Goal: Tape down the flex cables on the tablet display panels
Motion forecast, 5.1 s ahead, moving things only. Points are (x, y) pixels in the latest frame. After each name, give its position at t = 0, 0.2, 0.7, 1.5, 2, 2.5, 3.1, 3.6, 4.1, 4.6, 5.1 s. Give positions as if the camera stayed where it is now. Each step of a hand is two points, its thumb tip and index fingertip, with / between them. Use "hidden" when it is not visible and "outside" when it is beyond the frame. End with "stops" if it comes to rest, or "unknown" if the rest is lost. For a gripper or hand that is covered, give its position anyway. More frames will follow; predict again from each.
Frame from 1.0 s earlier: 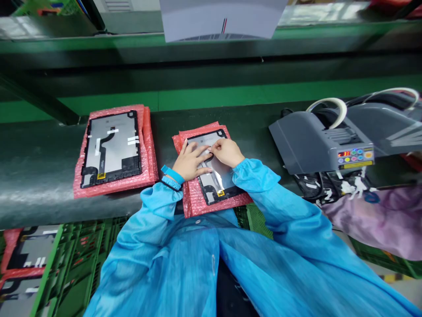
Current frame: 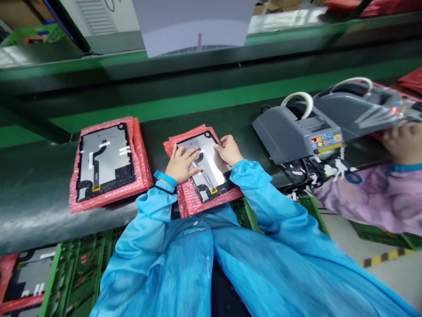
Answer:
white tape strip: hidden hidden (319, 154) (347, 154) (276, 146) (243, 142) (231, 147) (229, 148) (232, 147) (224, 155) (220, 158)
white tape strip: hidden hidden hidden (332, 155) (274, 162) (237, 154) (228, 157) (228, 158) (222, 160) stops
left hand: (202, 169)/(200, 152) (199, 165)/(198, 152) (207, 164)/(208, 153) (235, 184)/(233, 173) (248, 164)/(240, 163) (223, 159)/(220, 163) (218, 161)/(215, 165) (218, 162)/(214, 166) (212, 158)/(209, 157) (216, 155)/(215, 159) (214, 157)/(212, 162)
right hand: (217, 147)/(220, 142) (227, 163)/(224, 162) (326, 151)/(316, 161) (326, 153)/(339, 161) (254, 164)/(271, 152) (230, 158)/(242, 148) (225, 161)/(232, 151) (224, 162)/(229, 150) (224, 153)/(232, 150) (226, 154)/(227, 156) (221, 157)/(222, 159)

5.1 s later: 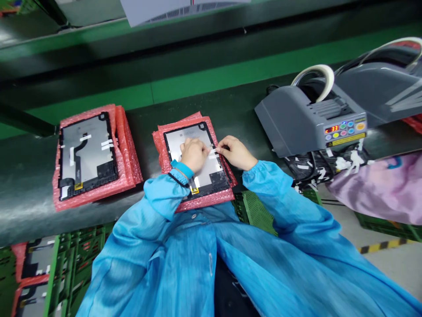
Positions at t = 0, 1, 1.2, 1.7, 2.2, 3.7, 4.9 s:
tablet display panel: (195, 160) (195, 163) (196, 163) (172, 158) (88, 157) (86, 153) (86, 153)
pink bubble wrap sleeve: (194, 164) (195, 167) (195, 167) (173, 165) (91, 161) (86, 158) (86, 158)
white tape strip: (213, 151) (107, 140) stops
left hand: (208, 150)/(206, 155) (172, 159)/(170, 159) (167, 174)/(166, 177) (138, 173)/(141, 179) (60, 172)/(62, 171) (191, 169)/(195, 158) (191, 171)/(195, 157)
right hand: (216, 149)/(217, 152) (216, 146)/(221, 149) (217, 143)/(219, 146) (186, 126)/(189, 122) (124, 141)/(123, 139) (197, 148)/(197, 152) (193, 149)/(203, 145)

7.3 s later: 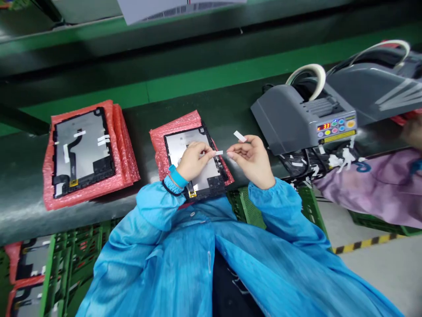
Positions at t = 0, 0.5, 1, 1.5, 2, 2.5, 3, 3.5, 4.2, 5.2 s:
tablet display panel: (193, 164) (193, 164) (193, 164) (193, 164) (193, 164) (193, 164) (193, 164) (193, 164) (194, 164) (200, 146)
pink bubble wrap sleeve: (185, 158) (185, 158) (185, 158) (185, 158) (185, 158) (185, 158) (185, 158) (185, 158) (185, 162) (184, 168)
white tape strip: (240, 137) (223, 140) (222, 144) (222, 140) (214, 154) (212, 155) (212, 157) (212, 157) (99, 141) (99, 141)
white tape strip: (219, 153) (214, 155) (214, 159) (213, 161) (165, 155) (99, 145) stops
left hand: (214, 151)/(210, 157) (209, 154)/(206, 159) (210, 159)/(207, 164) (208, 161)/(204, 159) (209, 150)/(207, 154) (206, 153)/(204, 157) (206, 155)/(204, 159) (208, 156)/(204, 158) (166, 175)/(163, 175) (172, 172)/(160, 153)
right hand: (225, 153)/(241, 142) (214, 155)/(227, 144) (218, 159)/(224, 149) (217, 160)/(225, 143) (217, 155)/(215, 156) (215, 153)/(215, 155) (214, 155)/(214, 156) (221, 160)/(209, 157) (211, 158)/(213, 158) unknown

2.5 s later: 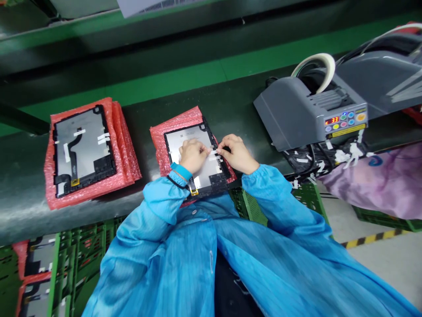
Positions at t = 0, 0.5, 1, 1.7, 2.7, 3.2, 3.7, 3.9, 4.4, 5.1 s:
tablet display panel: (194, 161) (194, 161) (194, 161) (196, 162) (201, 143) (206, 127) (78, 144) (94, 150) (79, 153) (79, 153)
pink bubble wrap sleeve: (185, 156) (185, 156) (185, 156) (187, 160) (185, 166) (85, 155) stops
white tape strip: (214, 152) (214, 154) (214, 155) (99, 139) stops
left hand: (207, 150)/(206, 154) (208, 152)/(206, 156) (210, 153)/(206, 155) (168, 173)/(165, 173) (173, 170)/(161, 151) (70, 162)/(60, 149) unknown
right hand: (217, 150)/(217, 152) (216, 152)/(216, 154) (223, 157)/(211, 154) (214, 155)/(215, 155) unknown

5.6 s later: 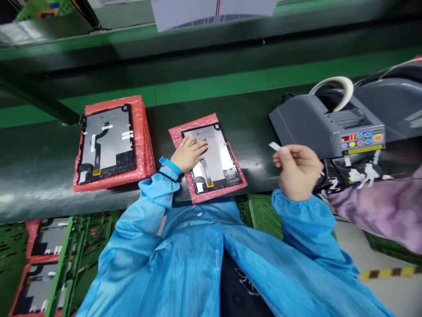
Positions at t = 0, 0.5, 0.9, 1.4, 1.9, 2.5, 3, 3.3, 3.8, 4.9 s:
white tape strip: (275, 146) (206, 144) (205, 144) (205, 144) hidden hidden (205, 142) stops
white tape strip: hidden hidden hidden hidden hidden (375, 157) (378, 159) (273, 146) (250, 138) (237, 140)
white tape strip: hidden hidden hidden hidden hidden hidden (338, 162) (255, 162) (236, 152) (230, 154)
left hand: (204, 156)/(209, 147) (205, 158)/(211, 149) (205, 158)/(211, 149) (204, 157)/(210, 148) (203, 153)/(208, 141) (233, 165)/(234, 148) (245, 161)/(244, 152) (259, 160)/(250, 161) (235, 153)/(229, 157) (226, 153)/(223, 156)
right hand: (278, 148)/(278, 151) (210, 141)/(209, 145) (209, 141)/(209, 144) (206, 141)/(218, 139) (358, 163)/(335, 174) (369, 157)/(367, 165) (335, 162)/(369, 164) (258, 161)/(276, 150) (238, 151)/(253, 141) (234, 154)/(237, 142)

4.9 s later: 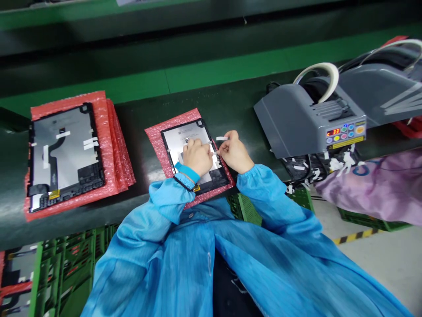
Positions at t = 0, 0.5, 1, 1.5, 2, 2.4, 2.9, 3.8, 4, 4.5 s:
tablet display panel: (194, 158) (194, 158) (194, 158) (194, 158) (194, 158) (194, 158) (194, 161) (73, 148) (51, 145) (72, 156)
pink bubble wrap sleeve: (190, 158) (190, 158) (190, 158) (190, 158) (190, 158) (190, 158) (188, 164) (74, 160) (51, 154) (81, 162)
white tape strip: (222, 138) (217, 146) (214, 149) (213, 150) (214, 151) (215, 155) outside stops
left hand: (211, 153)/(209, 156) (207, 144)/(205, 147) (207, 147)/(207, 150) (207, 147)/(204, 152) (207, 148)/(204, 152) (208, 148)/(203, 146) (163, 169)/(161, 170) (35, 183)/(3, 161) (9, 172)/outside (77, 214)/(83, 209)
right hand: (219, 153)/(222, 140) (214, 145)/(221, 145) (216, 144)/(218, 146) (214, 145)/(214, 148) (214, 146)/(215, 147) (218, 153)/(213, 147) (209, 151)/(211, 150) (105, 121)/(110, 98) (79, 128)/(85, 113) (67, 86)/(92, 107)

